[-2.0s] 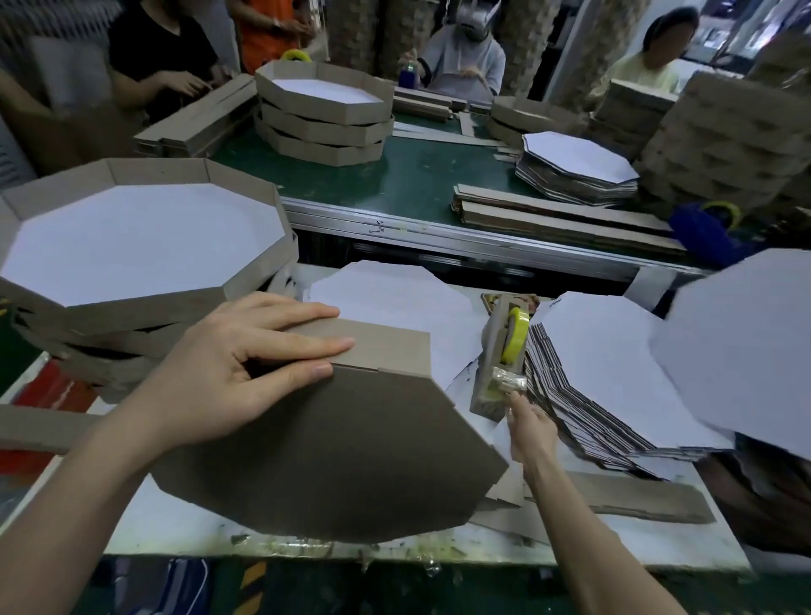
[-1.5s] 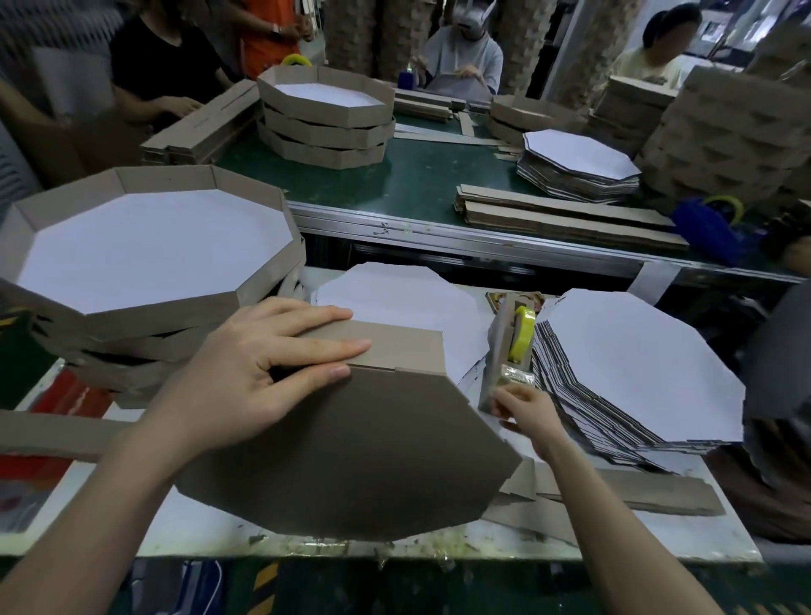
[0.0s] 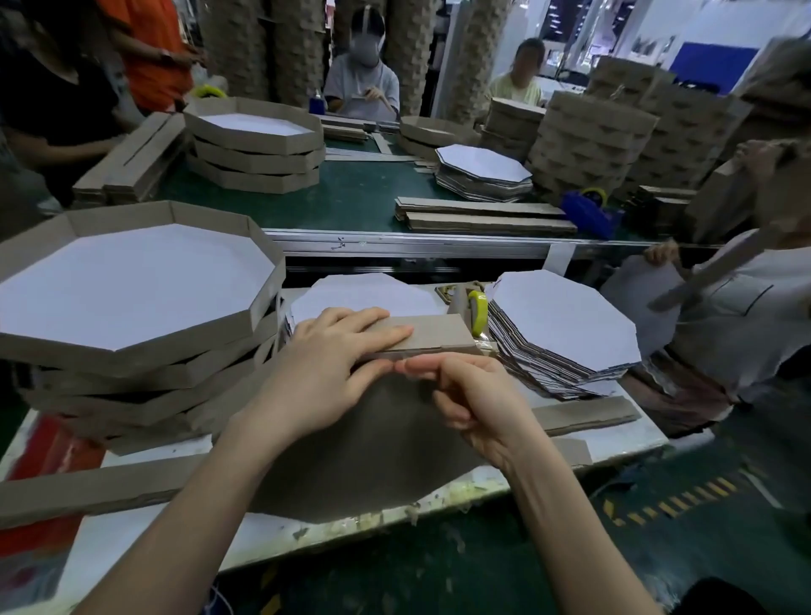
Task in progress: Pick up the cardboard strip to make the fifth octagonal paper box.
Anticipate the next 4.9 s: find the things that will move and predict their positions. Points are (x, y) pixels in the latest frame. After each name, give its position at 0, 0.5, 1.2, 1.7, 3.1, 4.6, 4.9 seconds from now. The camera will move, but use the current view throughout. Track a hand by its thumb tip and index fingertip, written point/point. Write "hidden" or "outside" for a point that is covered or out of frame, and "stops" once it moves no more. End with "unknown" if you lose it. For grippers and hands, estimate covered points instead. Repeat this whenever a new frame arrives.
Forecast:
partly assembled octagonal cardboard box: (374, 421) (369, 416) (373, 405) (367, 407) (360, 407) (423, 370) (428, 369)
left hand: (389, 354)/(411, 317) (420, 333)/(422, 319) (401, 373)/(383, 319) (475, 366)/(450, 289) (385, 376)/(387, 339) (436, 322)/(442, 310) (442, 324)/(446, 310)
right hand: (433, 379)/(402, 372) (426, 368)/(397, 359) (489, 311)/(467, 300) (451, 323)/(443, 344) (410, 339)/(410, 348) (495, 332)/(496, 335) (486, 368)/(487, 371)

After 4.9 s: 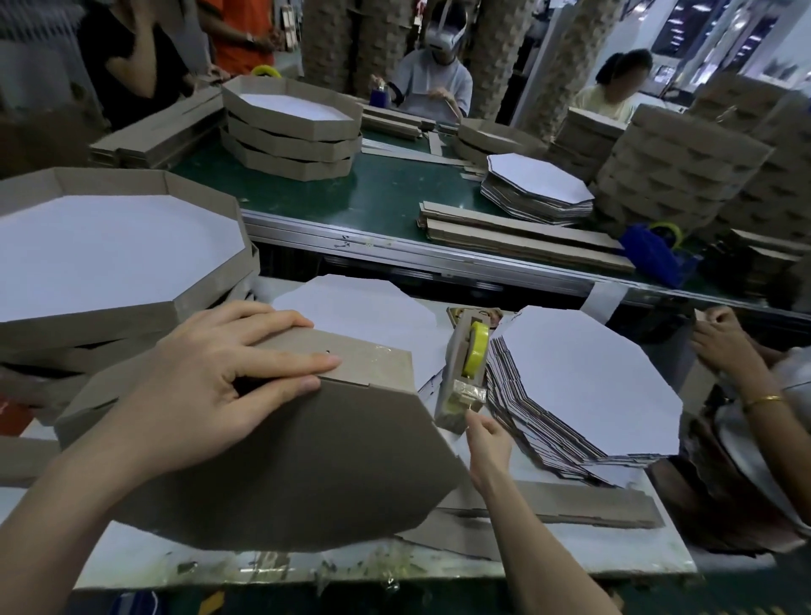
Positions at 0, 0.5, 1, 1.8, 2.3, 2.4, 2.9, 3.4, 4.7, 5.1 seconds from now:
partly assembled octagonal cardboard box: (272, 444) (256, 448) (201, 462) (166, 481) (179, 477) (177, 479) (169, 485) (172, 478) (235, 502) (209, 497)
left hand: (311, 382)/(342, 359) (276, 384)/(311, 361) (247, 387)/(258, 371) (219, 386)/(276, 348) (221, 387)/(284, 362) (225, 390)/(287, 362) (268, 390)/(288, 370) (252, 413)/(284, 371) (232, 481)/(232, 353) (221, 455)/(251, 344)
right hand: (462, 419)/(461, 425) (451, 402)/(450, 399) (353, 325)/(339, 300) (285, 441)/(288, 404) (284, 469)/(248, 412) (285, 467)/(250, 410) (291, 473)/(251, 424) (374, 412)/(325, 428) (311, 394)/(337, 429) (304, 364)/(329, 396)

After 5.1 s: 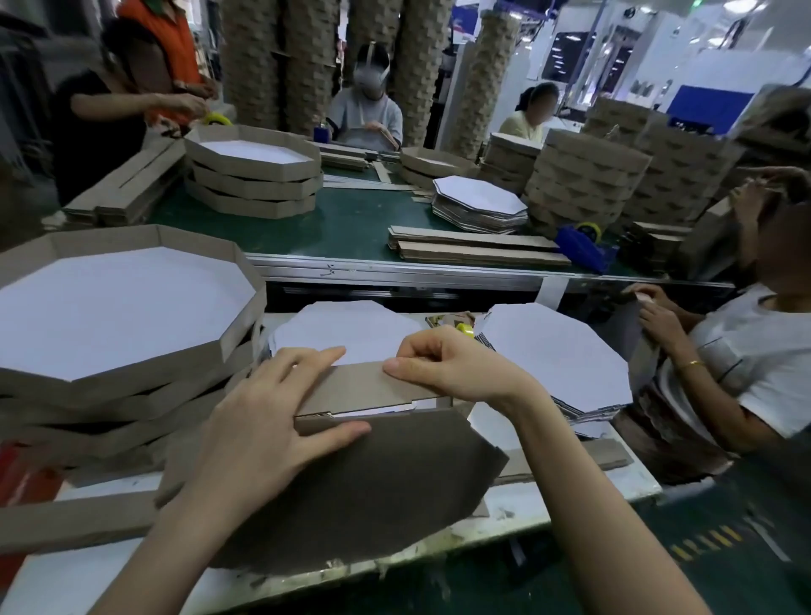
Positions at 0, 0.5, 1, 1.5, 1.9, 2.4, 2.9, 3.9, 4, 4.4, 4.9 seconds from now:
partly assembled octagonal cardboard box: (345, 467) (345, 478) (351, 472) (372, 450) (388, 434) (392, 431) (386, 428) (343, 462) (339, 462) (334, 471) (332, 471)
left hand: (365, 425)/(347, 351) (374, 430)/(385, 396) (386, 419)/(402, 398) (391, 398)/(406, 381) (394, 385)/(402, 367) (399, 377)/(405, 361) (396, 371)/(402, 356) (373, 390)/(364, 330) (370, 393)/(362, 337) (366, 402)/(358, 351) (365, 398)/(382, 373)
right hand: (385, 361)/(405, 382) (392, 383)/(407, 401) (403, 361)/(415, 395) (474, 368)/(470, 372) (465, 378)/(463, 380) (468, 398)/(467, 397) (464, 409)/(456, 404) (406, 337)/(415, 330) (405, 353)/(418, 347) (395, 396)/(405, 390) (390, 403)/(401, 391)

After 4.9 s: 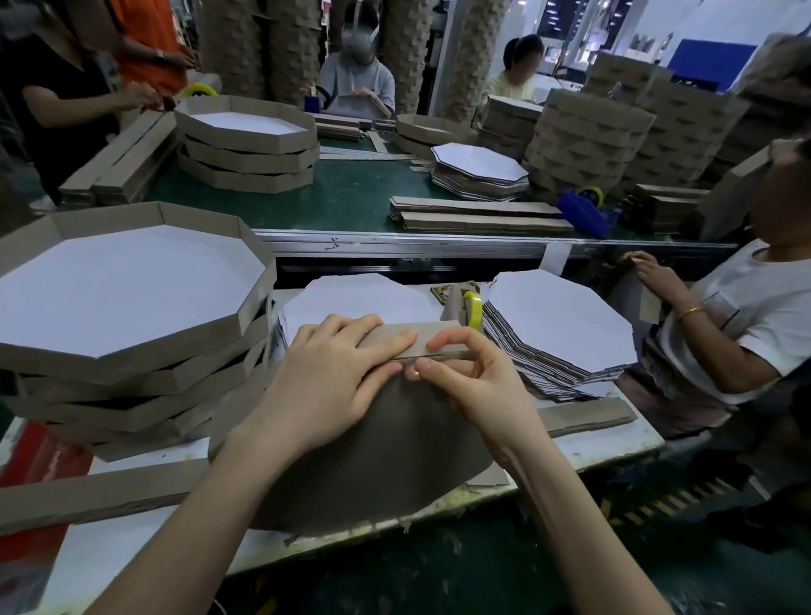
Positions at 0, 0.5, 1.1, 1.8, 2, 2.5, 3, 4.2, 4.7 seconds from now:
partly assembled octagonal cardboard box: (365, 429) (368, 423) (365, 420) (370, 419) (373, 420) (395, 412) (368, 420) (375, 415) (389, 406)
left hand: (394, 359)/(406, 336) (427, 348)/(420, 332) (414, 370)/(409, 327) (478, 360)/(427, 310) (478, 369)/(418, 337) (380, 385)/(340, 347) (379, 379)/(360, 324) (390, 375)/(396, 342) (395, 362)/(401, 338)
right hand: (417, 363)/(428, 352) (418, 385)/(416, 315) (439, 323)/(424, 307) (437, 323)/(425, 306) (453, 322)/(447, 357) (426, 329)/(430, 345) (390, 339)/(391, 347) (403, 335)/(407, 353) (470, 296)/(461, 302)

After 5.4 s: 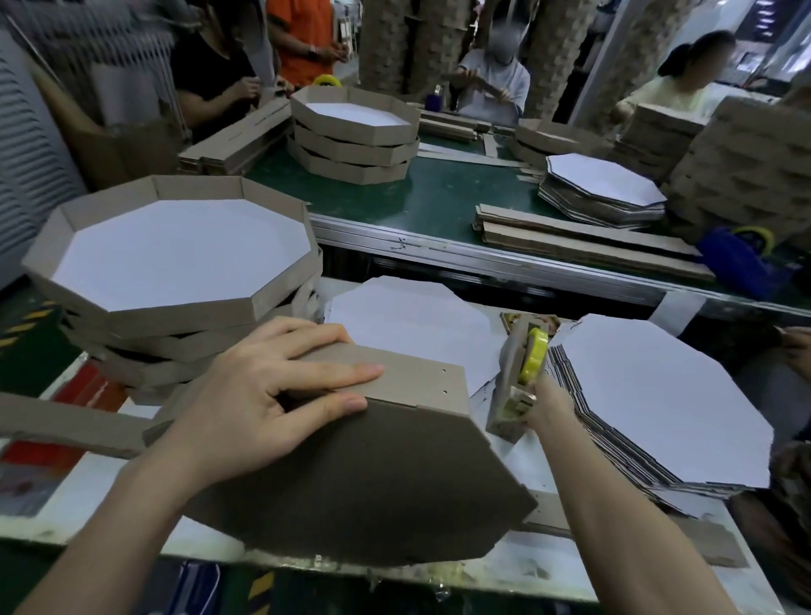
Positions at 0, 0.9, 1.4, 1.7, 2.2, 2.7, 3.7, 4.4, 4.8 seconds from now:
partly assembled octagonal cardboard box: (345, 457) (343, 458) (312, 470) (303, 473) (270, 475) (266, 481) (269, 471) (299, 470) (292, 466)
left hand: (358, 399)/(378, 364) (365, 398)/(383, 366) (349, 402)/(375, 371) (349, 393)/(374, 354) (323, 388)/(326, 311) (323, 399)/(341, 326) (309, 387)/(357, 359) (370, 397)/(386, 371) (371, 448)/(371, 328)
right hand: (529, 385)/(525, 385) (528, 416)/(528, 422) (477, 326)/(509, 300) (436, 309)/(427, 299) (396, 394)/(355, 364) (382, 447)/(354, 398) (448, 427)/(402, 442) (419, 354)/(404, 361) (398, 350)/(385, 365)

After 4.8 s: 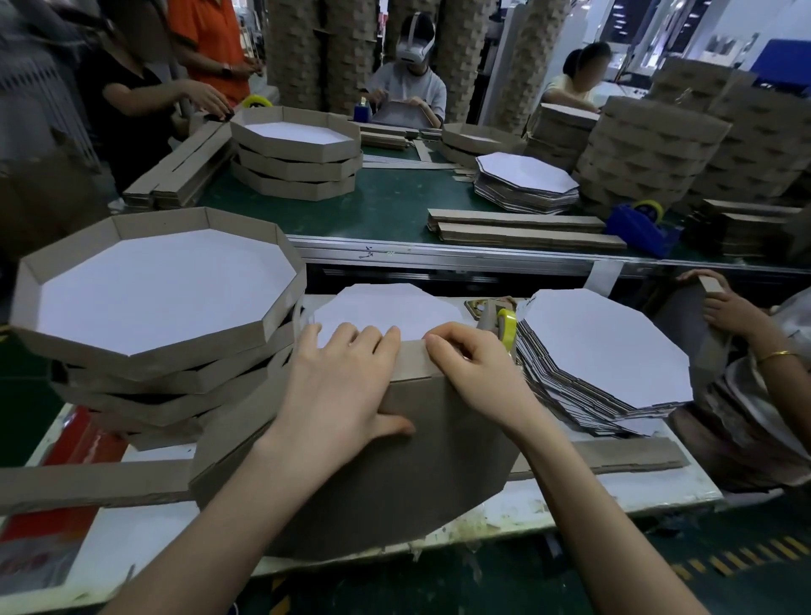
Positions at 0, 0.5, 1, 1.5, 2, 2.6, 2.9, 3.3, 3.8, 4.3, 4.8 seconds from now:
partly assembled octagonal cardboard box: (361, 449) (378, 421) (364, 442) (356, 440) (360, 439) (364, 432) (360, 425) (367, 429) (389, 404) (393, 398) (396, 396)
left hand: (425, 418)/(401, 324) (367, 408)/(332, 328) (358, 425)/(328, 336) (350, 409)/(336, 344) (387, 386)/(402, 355) (384, 378)/(404, 359) (380, 368)/(401, 349) (385, 374)/(403, 350) (395, 353)/(407, 333) (405, 344)/(413, 327) (406, 342)/(415, 326)
right hand: (426, 338)/(419, 351) (450, 314)/(485, 354) (410, 345)/(416, 356) (402, 353)/(414, 364) (404, 344)/(420, 363) (401, 347)/(420, 362) (434, 302)/(431, 321) (490, 333)/(483, 333) (500, 369)/(498, 367) (509, 359)/(506, 354) (514, 387)/(509, 395)

